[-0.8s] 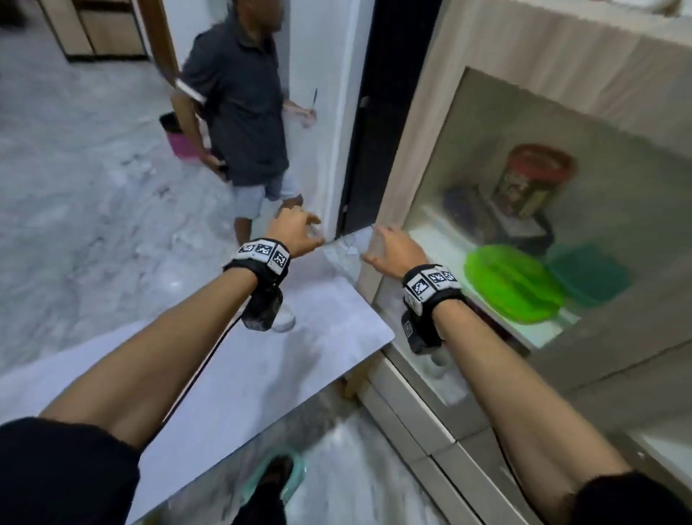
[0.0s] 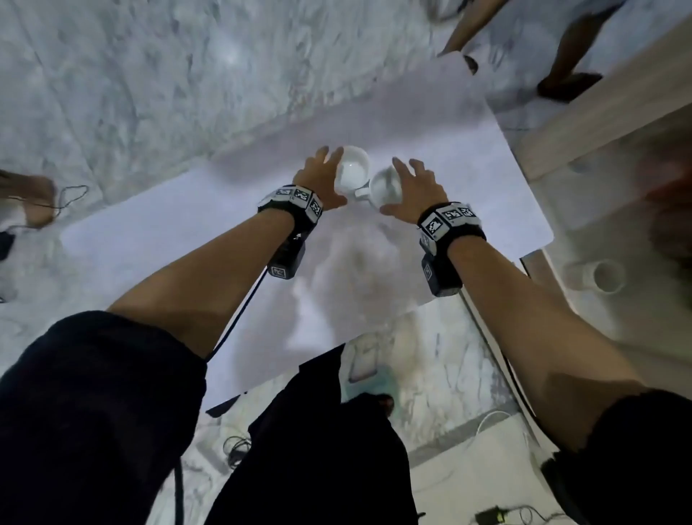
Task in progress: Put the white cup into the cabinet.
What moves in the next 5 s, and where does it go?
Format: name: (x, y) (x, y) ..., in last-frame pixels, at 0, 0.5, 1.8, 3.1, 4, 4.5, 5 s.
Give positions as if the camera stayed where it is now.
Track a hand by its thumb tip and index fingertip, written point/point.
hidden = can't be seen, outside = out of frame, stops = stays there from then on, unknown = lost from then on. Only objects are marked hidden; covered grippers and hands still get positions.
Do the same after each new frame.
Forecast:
white cup: (385, 188) (388, 204) hidden hidden hidden hidden hidden
left hand: (344, 203)/(337, 150) (351, 201)/(365, 157) unknown
right hand: (381, 211)/(397, 163) (384, 227)/(385, 188) unknown

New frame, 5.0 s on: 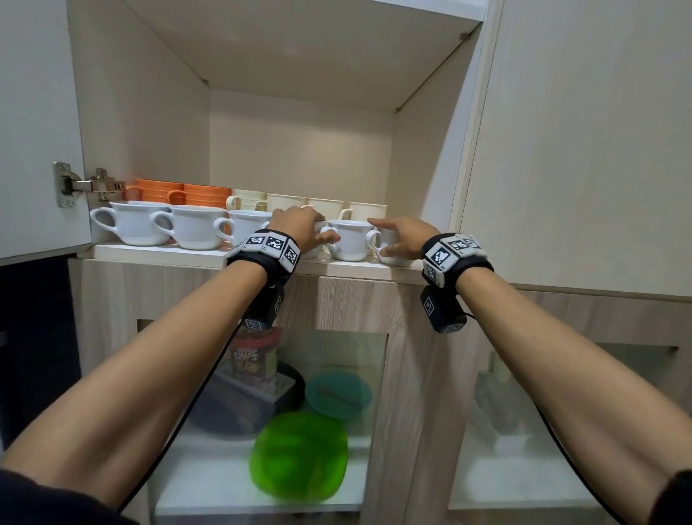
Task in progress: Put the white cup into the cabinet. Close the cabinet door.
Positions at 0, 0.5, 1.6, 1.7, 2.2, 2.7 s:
beige cabinet door: (39, 130) (39, 130) hidden hidden hidden outside
left hand: (339, 234)/(316, 232) (341, 238)/(316, 206) unknown
right hand: (378, 254)/(370, 219) (386, 240)/(391, 206) unknown

